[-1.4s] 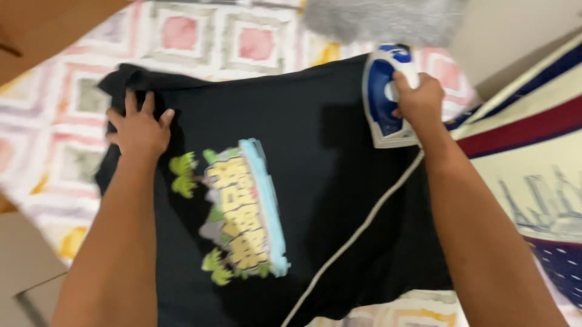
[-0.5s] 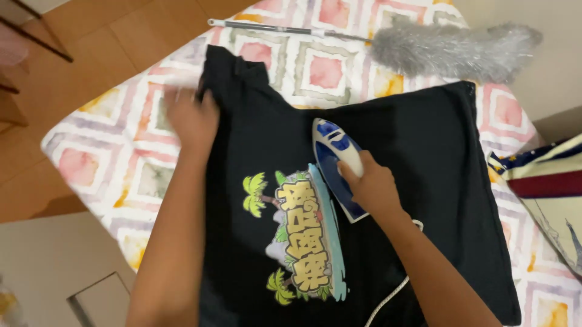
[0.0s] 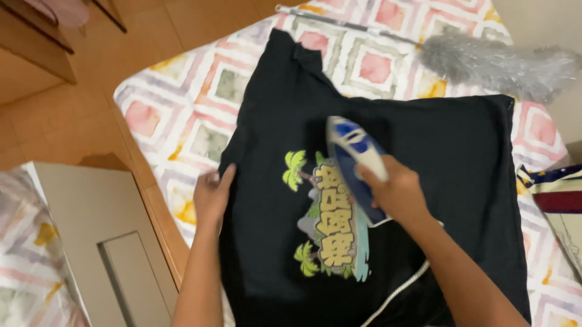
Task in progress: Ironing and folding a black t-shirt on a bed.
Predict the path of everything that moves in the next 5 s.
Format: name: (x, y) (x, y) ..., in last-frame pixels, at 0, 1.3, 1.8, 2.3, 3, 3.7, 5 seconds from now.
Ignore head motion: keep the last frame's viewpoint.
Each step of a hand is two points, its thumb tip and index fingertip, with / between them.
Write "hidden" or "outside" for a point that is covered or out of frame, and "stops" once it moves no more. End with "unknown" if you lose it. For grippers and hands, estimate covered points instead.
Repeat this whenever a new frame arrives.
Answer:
black printed t-shirt: (368, 227) (365, 217) (351, 212) (358, 203) (358, 203) (358, 203) (339, 202)
blue and white iron: (360, 170) (289, 157) (472, 138) (468, 171) (482, 168) (496, 268) outside
left hand: (231, 170)/(219, 174) (223, 166)/(221, 172) (228, 166)/(220, 174) (381, 211)/(353, 170) (377, 214)/(349, 175) (421, 244)/(417, 207) (228, 275)/(203, 274)
right hand: (360, 168)/(369, 165) (294, 156)/(306, 148) (468, 123)/(474, 138) (476, 167)/(484, 172) (487, 166)/(502, 167) (509, 270)/(513, 271) outside

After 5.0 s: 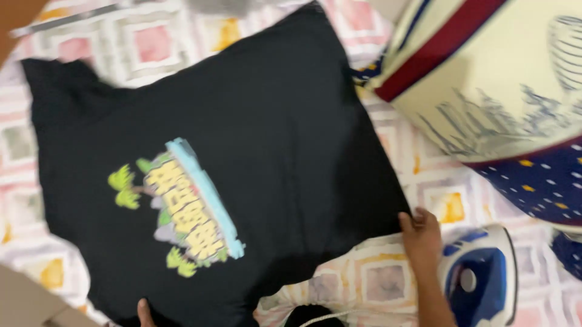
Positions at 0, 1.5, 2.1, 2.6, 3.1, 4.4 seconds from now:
black printed t-shirt: (214, 173) (200, 166) (201, 168) (200, 172) (207, 163) (213, 162)
blue and white iron: (477, 277) (380, 291) (265, 293) (410, 224) (288, 326) (397, 269)
left hand: (140, 297)/(116, 311) outside outside outside outside outside
right hand: (402, 216)/(412, 215) (389, 279)/(391, 280) (283, 273)/(295, 264) (430, 188)/(426, 194) (323, 291)/(330, 272) (421, 207)/(429, 216)

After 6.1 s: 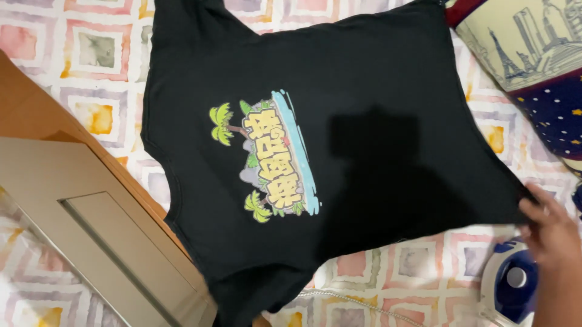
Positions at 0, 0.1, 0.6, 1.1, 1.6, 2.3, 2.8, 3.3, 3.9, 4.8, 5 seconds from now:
black printed t-shirt: (309, 145) (309, 145) (305, 156) (304, 125) (301, 122) (299, 139) (301, 141) hidden hidden hidden outside
right hand: (525, 205)/(530, 187) (523, 187)/(523, 175) (515, 210)/(502, 194) (456, 123)/(457, 124) (464, 171)/(471, 175) (432, 227)/(457, 214) (581, 214)/outside unknown

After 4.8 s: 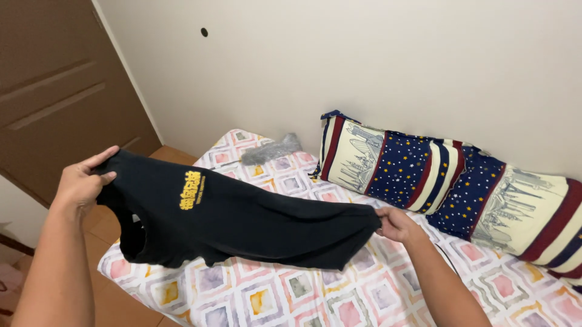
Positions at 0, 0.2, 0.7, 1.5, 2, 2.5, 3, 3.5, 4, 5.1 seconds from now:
black printed t-shirt: (236, 218) (227, 219) (225, 212) (254, 234) (267, 232) (277, 158) (281, 215) (287, 247) (288, 246) (293, 246)
left hand: (115, 176)/(118, 149) (122, 177)/(123, 152) (106, 179)/(102, 153) (123, 190)/(131, 184) (138, 195)/(139, 188) (140, 107)/(134, 101) (161, 226)/(160, 224) (170, 290)/(168, 283) (206, 256)/(193, 251) (235, 281)/(228, 252)
right hand: (375, 211)/(369, 211) (357, 208)/(355, 210) (389, 189)/(391, 190) (411, 189)/(408, 192) (418, 196)/(417, 198) (436, 137)/(442, 133) (395, 242)/(399, 247) (402, 324)/outside (381, 297)/(388, 293) (400, 309)/(411, 298)

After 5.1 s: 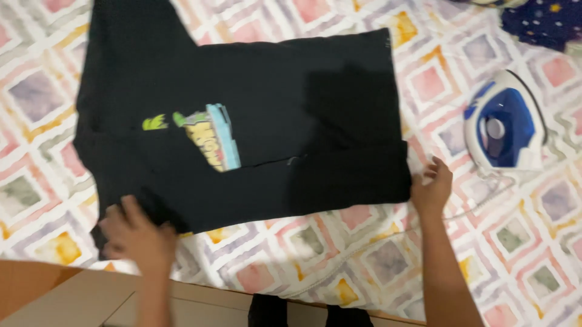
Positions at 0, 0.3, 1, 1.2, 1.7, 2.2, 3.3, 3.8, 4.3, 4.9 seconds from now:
blue and white iron: (505, 124) (505, 124) (498, 89) (505, 92) (383, 203) (227, 201) (306, 191) (365, 178) (410, 158) (416, 193)
left hand: (174, 225)/(130, 197) (335, 181)/(324, 155) (389, 171)/(395, 149) (280, 182)/(281, 169) (232, 202)/(215, 175) (227, 229)/(212, 178) (236, 227)/(216, 176) (268, 208)/(247, 165) (339, 189)/(330, 158) (246, 201)/(224, 178)
right hand: (415, 177)/(432, 158) (364, 181)/(373, 155) (464, 114)/(476, 94) (467, 112)/(483, 92) (398, 230)/(390, 226) (228, 199)/(234, 204) (303, 189)/(312, 190) (368, 174)/(370, 178) (415, 149)/(412, 160) (416, 193)/(430, 195)

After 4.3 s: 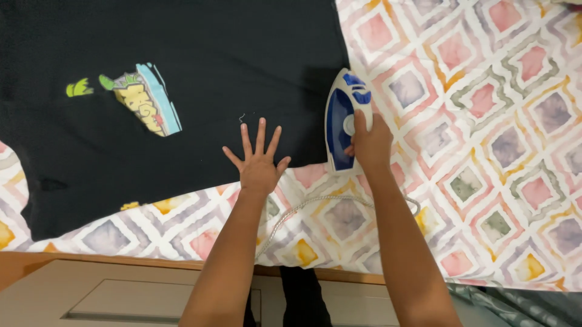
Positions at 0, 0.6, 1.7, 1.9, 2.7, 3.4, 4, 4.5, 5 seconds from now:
black printed t-shirt: (177, 95) (177, 95) (155, 122) (158, 118) (173, 115) (180, 104) (180, 104) (180, 104) (184, 98)
blue and white iron: (348, 122) (351, 154) (5, 238) (12, 235) (136, 204) (173, 190) (230, 168) (331, 163) (345, 152)
left hand: (291, 160)/(280, 128) (196, 174)/(170, 152) (47, 193)/(52, 185) (39, 199)/(45, 186) (45, 194)/(51, 182) (139, 196)/(116, 170) (221, 171)/(214, 144) (286, 156)/(286, 130) (344, 98)/(347, 101)
right hand: (357, 114)/(357, 126) (354, 157)/(369, 159) (32, 245)/(56, 221) (41, 243)/(69, 220) (156, 209)/(174, 194) (193, 194)/(201, 194) (243, 170)/(248, 165) (339, 163)/(336, 164) (332, 159)/(338, 148)

